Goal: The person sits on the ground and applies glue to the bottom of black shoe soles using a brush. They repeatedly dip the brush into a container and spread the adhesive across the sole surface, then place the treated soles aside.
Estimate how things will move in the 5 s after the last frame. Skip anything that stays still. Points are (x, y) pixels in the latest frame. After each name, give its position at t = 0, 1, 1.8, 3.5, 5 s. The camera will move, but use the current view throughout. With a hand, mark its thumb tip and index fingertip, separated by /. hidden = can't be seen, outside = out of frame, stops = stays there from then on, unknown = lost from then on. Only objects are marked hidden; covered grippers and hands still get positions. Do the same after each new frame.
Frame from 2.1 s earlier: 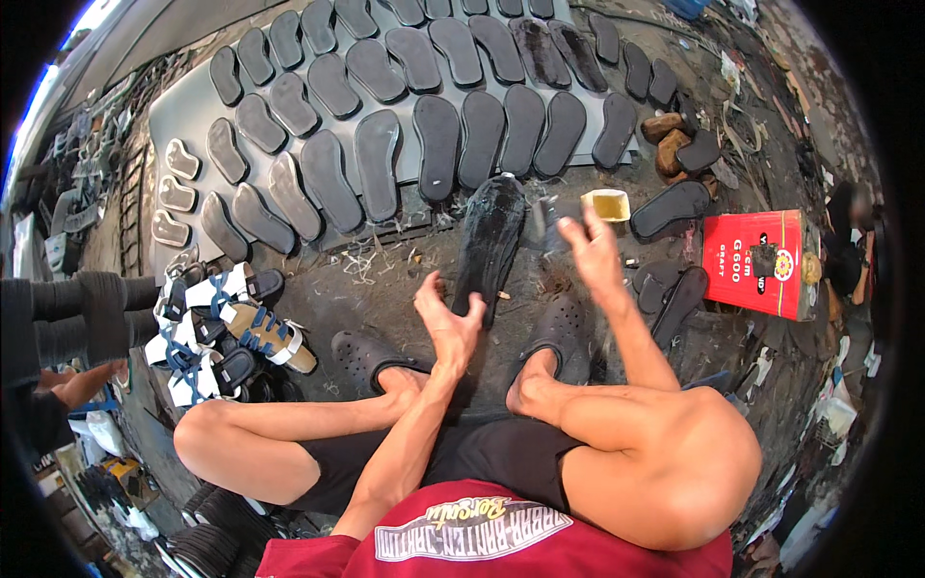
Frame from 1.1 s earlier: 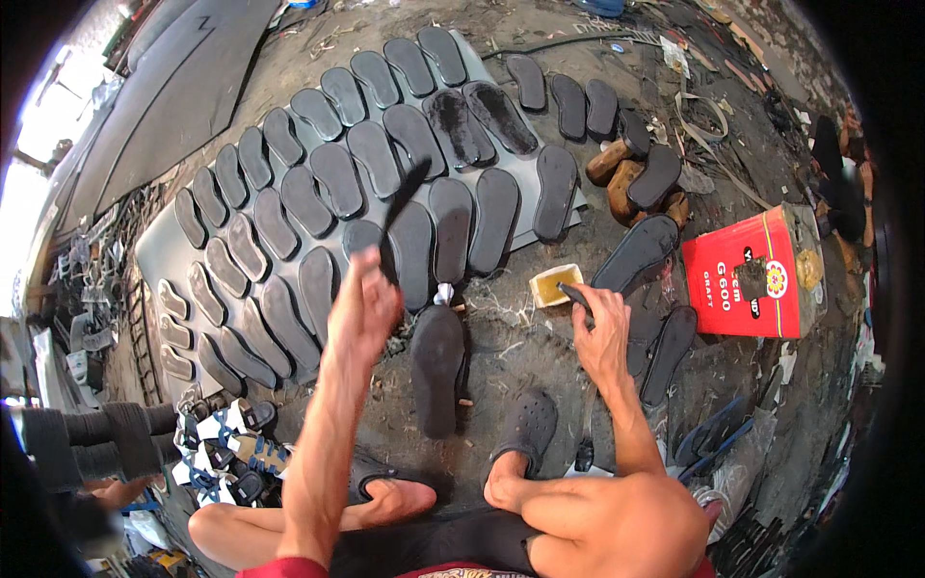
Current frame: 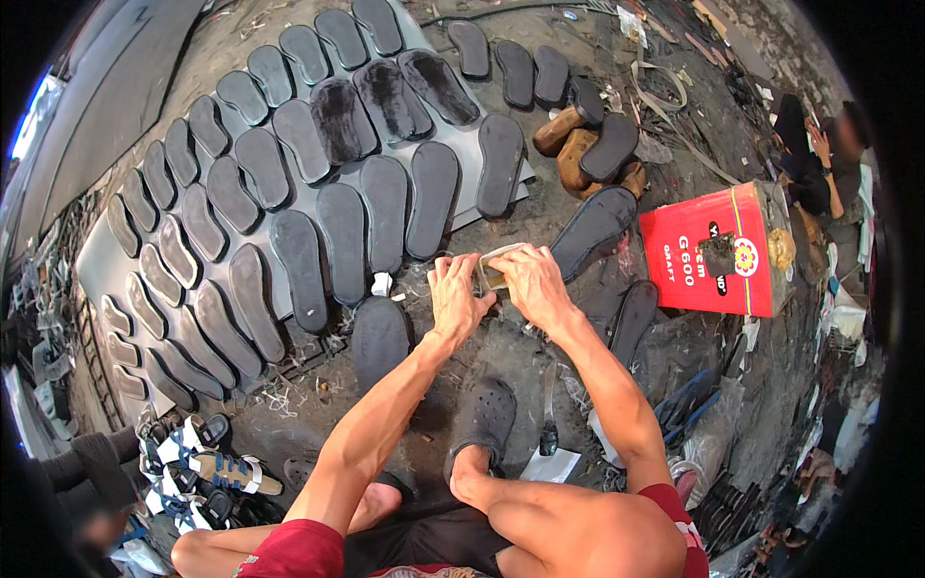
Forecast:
flat dark glue spreader: (496, 260) (388, 329) (378, 323) (378, 315) (550, 271)
black shoe sole: (380, 347) (380, 347) (380, 347) (380, 347) (237, 106)
left hand: (491, 297)/(479, 256) (420, 416)/(374, 394) (426, 416)/(384, 387) (408, 410)/(373, 390) (258, 141)/(248, 157)
right hand: (506, 274)/(494, 260) (385, 328)/(397, 325) (393, 320)/(374, 319) (381, 333)/(367, 323) (558, 262)/(552, 248)

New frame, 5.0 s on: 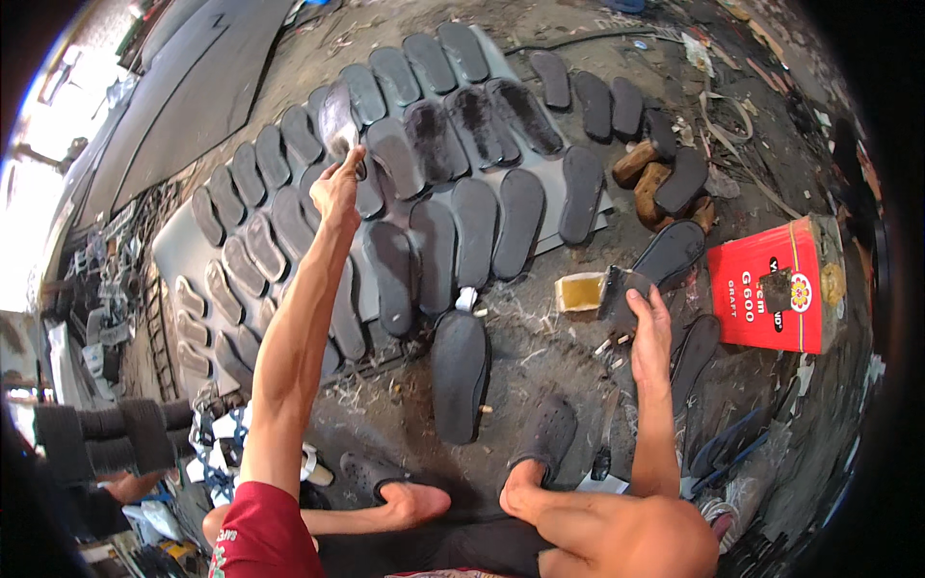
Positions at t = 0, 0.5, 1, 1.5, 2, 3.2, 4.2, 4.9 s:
flat dark glue spreader: (623, 298) (580, 293) (617, 308) (521, 317) (464, 320) (477, 365) (450, 410) (448, 424)
black shoe sole: (337, 118) (397, 160) stops
left hand: (358, 152)/(346, 166) (538, 299)/(537, 253) (561, 314)/(564, 273) (491, 384)/(460, 358) (487, 424)/(453, 392) (465, 422)/(444, 389) (388, 427)/(371, 413) (386, 428)/(373, 417)
right hand: (631, 289)/(626, 276) (591, 300)/(582, 286) (623, 298)/(626, 299) (528, 315)/(527, 300) (465, 324)/(462, 313) (478, 369)/(474, 350) (463, 411)/(448, 398) (463, 424)/(444, 413)

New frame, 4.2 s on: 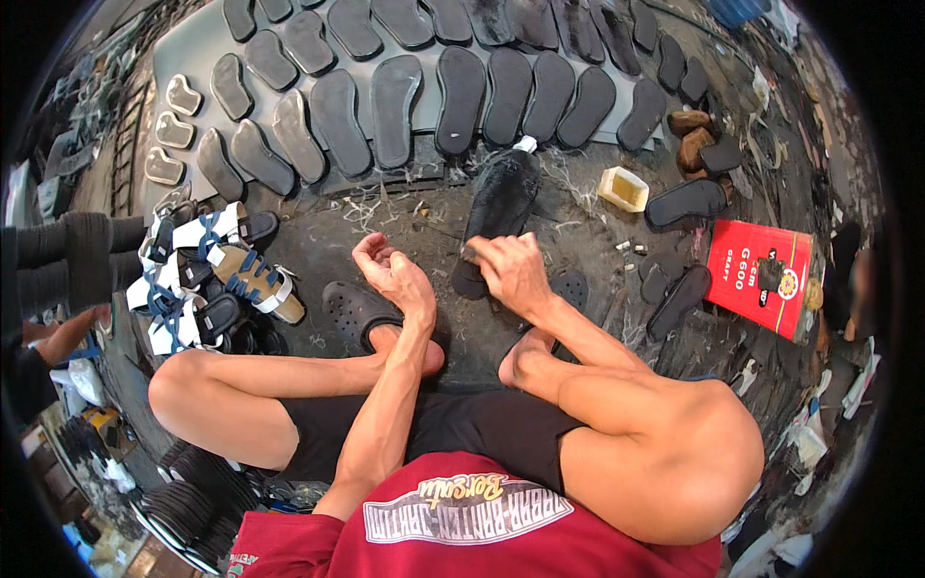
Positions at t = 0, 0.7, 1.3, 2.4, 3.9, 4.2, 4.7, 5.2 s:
flat dark glue spreader: (473, 254) (464, 270) (648, 188) (648, 200) (650, 236) (574, 176) (503, 180) (514, 210)
black shoe sole: (497, 217) (497, 217) (496, 217) outside (446, 8) stops
left hand: (398, 256)/(383, 236) (386, 262)/(374, 247) (493, 278)/(456, 239) outside (583, 201)/(588, 159) (490, 284)/(456, 248) (487, 291)/(456, 250) (492, 285)/(459, 244)
right hand: (485, 259)/(476, 240) (479, 274)/(465, 256) (654, 184)/(655, 175) (653, 198)/(656, 191) (660, 227)/(650, 221) (584, 174)/(580, 169) (507, 171)/(503, 161) (528, 218)/(519, 198)

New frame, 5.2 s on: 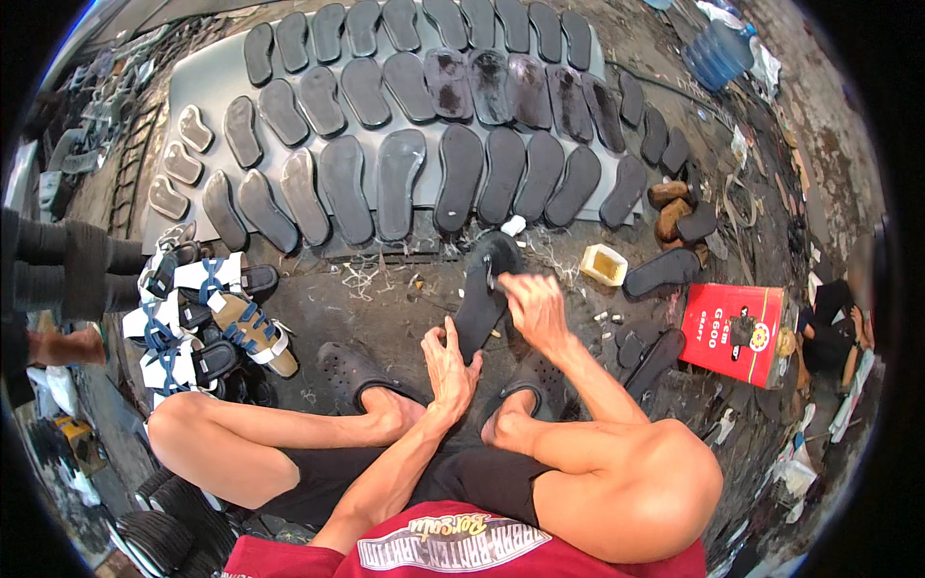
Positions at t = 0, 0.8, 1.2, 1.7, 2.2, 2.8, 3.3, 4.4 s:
flat dark glue spreader: (499, 282) (499, 257) (492, 249) (512, 302) (624, 268) (622, 278) (621, 275) (605, 309)
black shoe sole: (483, 295) (483, 295) (483, 295) (483, 295) (482, 288) (421, 60) (402, 82) (402, 82)
left hand: (475, 351)/(445, 312) (471, 351)/(451, 313) (469, 346)/(448, 310) (422, 332)/(409, 311) (474, 346)/(443, 316) (386, 87)/(380, 105) (429, 128)/(396, 112) (577, 275)/(591, 242)
right hand: (511, 290)/(504, 271) (500, 258)/(501, 247) (501, 255)/(497, 239) (518, 303)/(516, 290) (633, 263)/(629, 258) (635, 273)/(629, 269) (637, 271)/(636, 270) (619, 302)/(620, 299)

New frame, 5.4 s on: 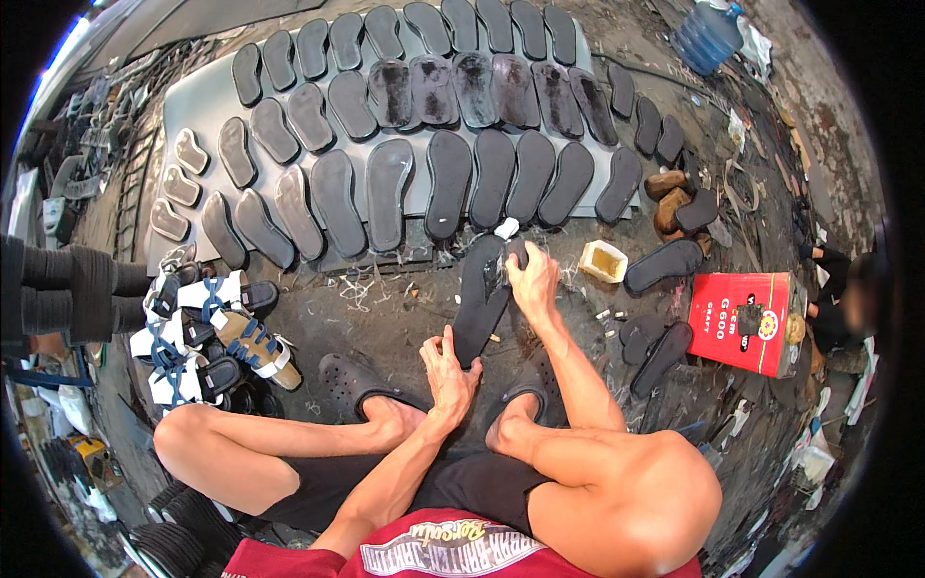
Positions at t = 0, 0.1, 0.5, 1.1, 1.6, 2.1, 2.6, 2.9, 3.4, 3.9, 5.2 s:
flat dark glue spreader: (512, 259) (502, 244) (512, 260) (469, 267) (493, 267) (498, 274) (505, 285) (472, 274) (448, 357) (626, 260) (611, 267)
black shoe sole: (480, 299) (480, 299) (480, 299) (480, 299) (480, 299) (480, 299) (480, 299) (480, 299) (480, 299) (487, 296) (354, 106)
left hand: (475, 363)/(446, 327) (477, 362)/(449, 326) (474, 362)/(449, 328) (474, 367)/(445, 330) (475, 367)/(445, 327) (471, 354)/(447, 317) (464, 355)/(446, 325) (475, 359)/(450, 323) (391, 339)/(380, 316) (482, 356)/(449, 312) (475, 190)/(465, 159)
right hand: (509, 254)/(519, 253) (503, 244)/(509, 235) (508, 256)/(518, 246) (480, 265)/(470, 255) (506, 276)/(493, 264) (505, 288)/(500, 272) (504, 282)/(507, 276) (484, 276)/(472, 265) (460, 358)/(452, 345) (635, 255)/(631, 246) (618, 275)/(616, 263)

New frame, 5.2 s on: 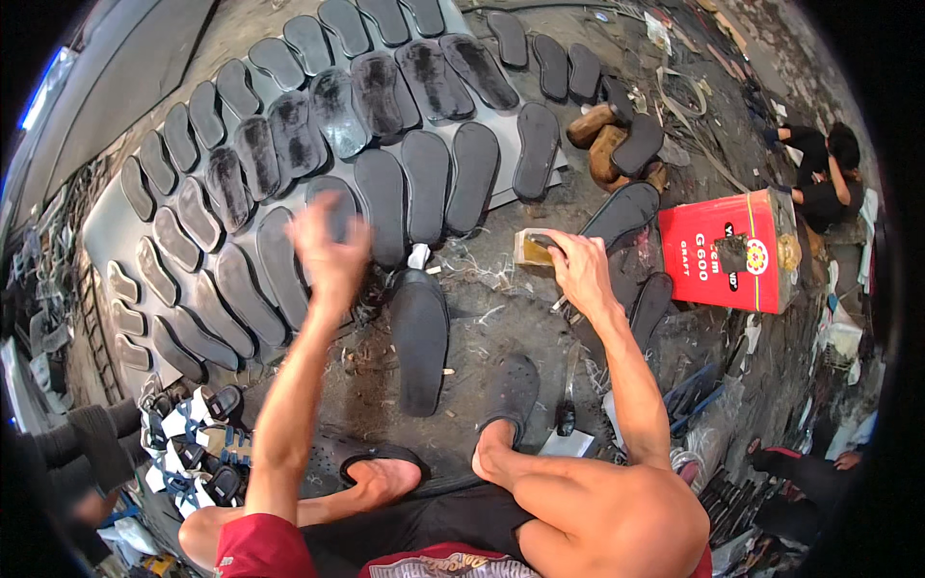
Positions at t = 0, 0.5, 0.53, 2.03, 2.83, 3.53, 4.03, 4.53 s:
flat dark glue spreader: (543, 243) (569, 240) (568, 246) (392, 333) (400, 314) (386, 305) (421, 332) (419, 386)
left hand: (360, 223)/(336, 196) (505, 262)/(506, 221) (507, 262)/(507, 221) (441, 386)/(396, 363) (440, 385)/(396, 359) (439, 385)/(395, 360) (441, 383)/(396, 358) (387, 385)/(374, 354)
right hand: (554, 250)/(548, 235) (575, 231)/(576, 231) (574, 242)/(576, 242) (402, 320)/(384, 318) (419, 311)/(400, 301) (404, 297)/(386, 292) (441, 335)/(426, 320) (435, 384)/(419, 372)

